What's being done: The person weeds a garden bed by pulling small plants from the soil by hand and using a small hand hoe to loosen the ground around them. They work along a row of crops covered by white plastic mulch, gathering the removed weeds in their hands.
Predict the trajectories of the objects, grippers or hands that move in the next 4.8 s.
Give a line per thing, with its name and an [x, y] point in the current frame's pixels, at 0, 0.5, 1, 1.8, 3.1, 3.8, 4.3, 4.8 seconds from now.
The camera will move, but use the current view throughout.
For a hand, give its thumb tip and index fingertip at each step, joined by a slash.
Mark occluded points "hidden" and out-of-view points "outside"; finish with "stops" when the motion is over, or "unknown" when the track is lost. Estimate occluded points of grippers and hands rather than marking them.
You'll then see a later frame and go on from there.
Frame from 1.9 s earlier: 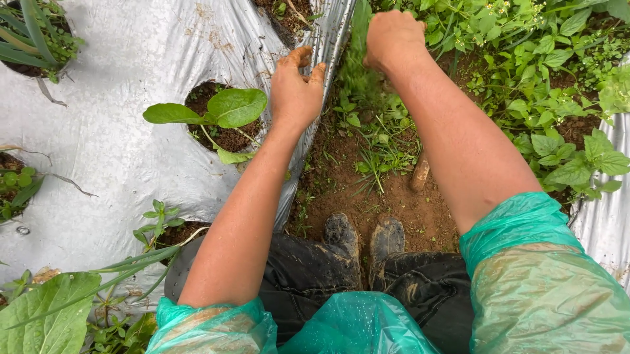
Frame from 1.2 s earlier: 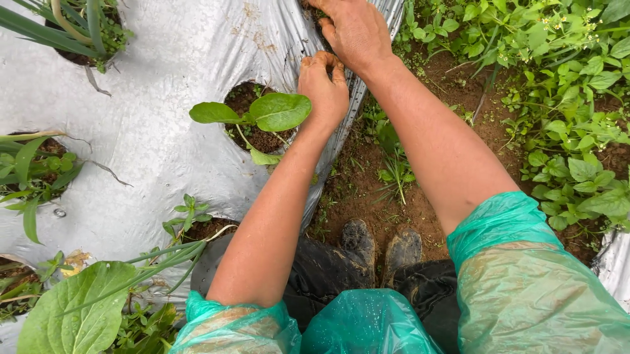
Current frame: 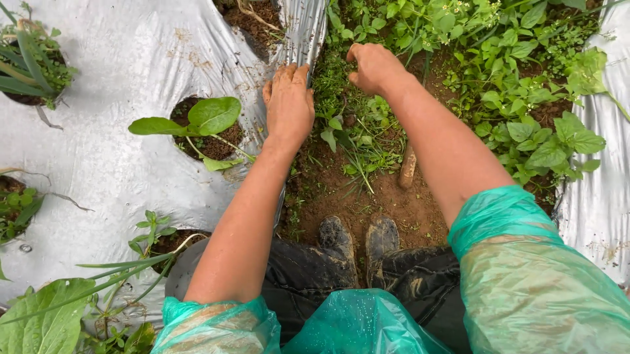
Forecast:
small knife with yellowish handle: hidden hidden hidden hidden [430, 156] [432, 154] [487, 175] [516, 195]
left hand: [305, 90]/[304, 66] [305, 99]/[302, 75] [319, 111]/[318, 92] [337, 126]/[355, 104] [412, 109]/[412, 105] [440, 103]/[437, 102] [493, 147]/[489, 143] [525, 156]/[522, 151]
right hand: [349, 80]/[349, 61] [330, 94]/[328, 87] [370, 137]/[368, 128] [407, 132]/[386, 121] [440, 171]/[439, 158] [428, 163]/[436, 156] [480, 185]/[485, 180] [504, 202]/[515, 197]

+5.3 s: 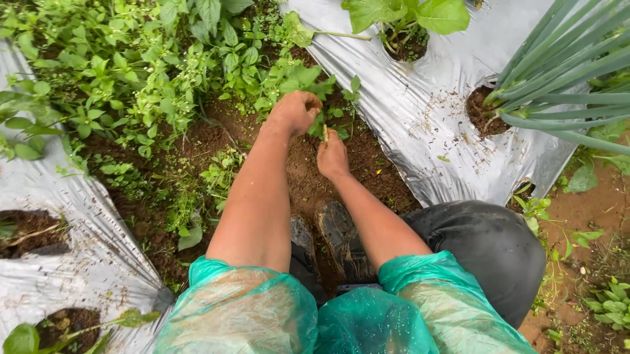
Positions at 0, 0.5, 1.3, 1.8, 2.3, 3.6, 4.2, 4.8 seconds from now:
broad-leaved weed clump: [303, 86] [303, 101] [300, 108] [297, 107] [302, 99] [302, 101] [300, 103] [290, 104]
left hand: [317, 115]/[320, 114] [296, 115]/[297, 121] [289, 120]/[289, 124] [291, 119]/[290, 123] [301, 117]/[295, 119] [299, 118]/[299, 122] [298, 119]/[298, 125] [291, 125]/[291, 130]

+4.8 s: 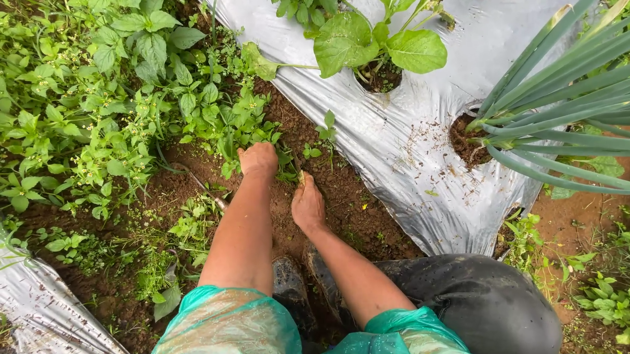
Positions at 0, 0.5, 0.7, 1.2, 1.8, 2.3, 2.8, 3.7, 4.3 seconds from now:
broad-leaved weed clump: [262, 138] [258, 140] [256, 141] [255, 144] [259, 147] [258, 147] [255, 137] [255, 140] [241, 146]
left hand: [265, 163]/[266, 166] [265, 165]/[264, 168] [266, 163]/[265, 165] [267, 167]/[267, 170] [267, 171]/[269, 174] [265, 171]/[267, 173] [260, 159]/[261, 160] [265, 158]/[266, 157] [243, 167]/[245, 169]
right hand: [300, 191]/[302, 177] [300, 193]/[301, 176] [299, 191]/[301, 174] [301, 193]/[303, 173] [302, 190]/[304, 171] [302, 192]/[303, 175] [311, 183]/[300, 191] [300, 184]/[304, 182] [294, 180]/[292, 182]

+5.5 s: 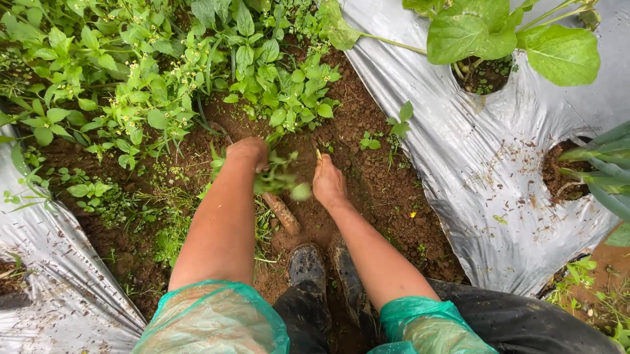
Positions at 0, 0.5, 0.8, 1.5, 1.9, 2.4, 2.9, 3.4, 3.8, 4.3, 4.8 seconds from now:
small knife with yellowish handle: [318, 153] [338, 167] [369, 162] [416, 123] [452, 113] [448, 114] stops
broad-leaved weed clump: [280, 177] [305, 148] [280, 156] stops
small dark green weed sprig: [401, 121] [401, 121] [401, 121] [401, 121] [402, 118] [398, 109] [349, 87] [390, 126] [384, 122] [388, 148] [386, 142]
left hand: [259, 174]/[258, 165] [289, 147]/[288, 137] [360, 150]/[361, 131] [366, 125]/[365, 130] [397, 132]/[396, 126] [403, 127]/[397, 126] [357, 93]/[360, 93] [403, 150]/[390, 140] [387, 136]/[383, 130] [382, 165]/[382, 152] [382, 156]/[384, 146]
right hand: [320, 164]/[318, 162] [339, 184]/[336, 179] [370, 177]/[363, 174] [419, 148]/[408, 143] [461, 134]/[450, 131] [455, 137]/[446, 132] stops

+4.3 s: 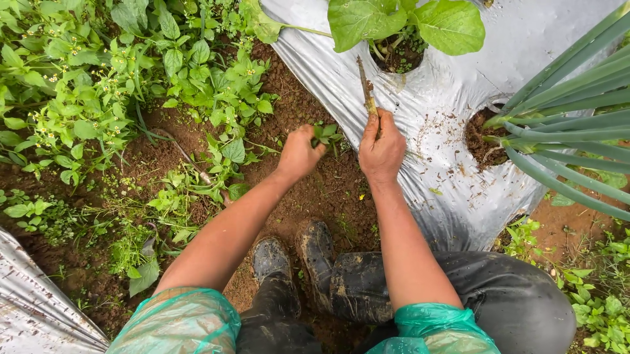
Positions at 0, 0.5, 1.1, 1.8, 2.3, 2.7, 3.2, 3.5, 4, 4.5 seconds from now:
small knife with yellowish handle: [369, 97] [369, 97] [368, 97] [368, 96] [364, 99] [294, 136] [269, 147] [254, 140] stops
small dark green weed sprig: [326, 135] [326, 129] [333, 138] [280, 111] hidden hidden hidden hidden hidden hidden
tall leafy weed bunch: [240, 88] [240, 88] [240, 88] [240, 88] [240, 88] [240, 88] [205, 87] [197, 95] [193, 108] [192, 110]
left hand: [323, 152]/[322, 140] [325, 143]/[325, 134] [345, 148]/[341, 142] [288, 120]/[290, 114] [266, 159]/[282, 144] [239, 150]/[240, 149] [231, 130]/[238, 114] [225, 134]/[232, 128] [225, 138]/[235, 131] [226, 139]/[235, 133]
right hand: [377, 117]/[373, 113] [378, 116]/[373, 114] [377, 116]/[372, 113] [375, 115]/[372, 113] [373, 118]/[366, 117] [300, 151]/[297, 149] [276, 158]/[276, 155] [260, 148]/[260, 146] [262, 149]/[260, 147] [256, 150]/[257, 147]

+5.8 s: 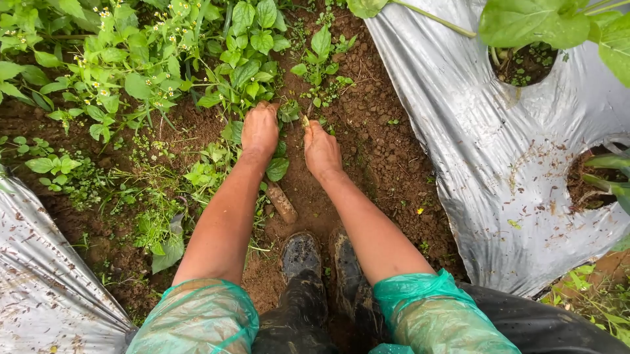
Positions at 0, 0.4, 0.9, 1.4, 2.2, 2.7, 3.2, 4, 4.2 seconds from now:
small knife with yellowish handle: [306, 121] [304, 126] [329, 125] [335, 138] [324, 128] [321, 126] [314, 135] [370, 103] [371, 94]
tall leafy weed bunch: [242, 81] [238, 83] [249, 86] [261, 83] [263, 96] [264, 96] [241, 92] [250, 106] [250, 106]
left hand: [270, 119]/[280, 114] [269, 122]/[269, 117] [292, 111]/[281, 97] [321, 99]/[294, 87] [292, 110]/[286, 103] [291, 116]/[286, 106] [258, 111]/[247, 102] [346, 94]/[328, 86] [336, 87]/[328, 86]
right hand: [306, 132]/[306, 127] [308, 138]/[304, 135] [331, 138]/[329, 134] [338, 150]/[335, 145] [327, 139]/[324, 136] [320, 137]/[317, 134] [320, 149]/[316, 144] [376, 119]/[371, 113] [378, 108]/[375, 100]

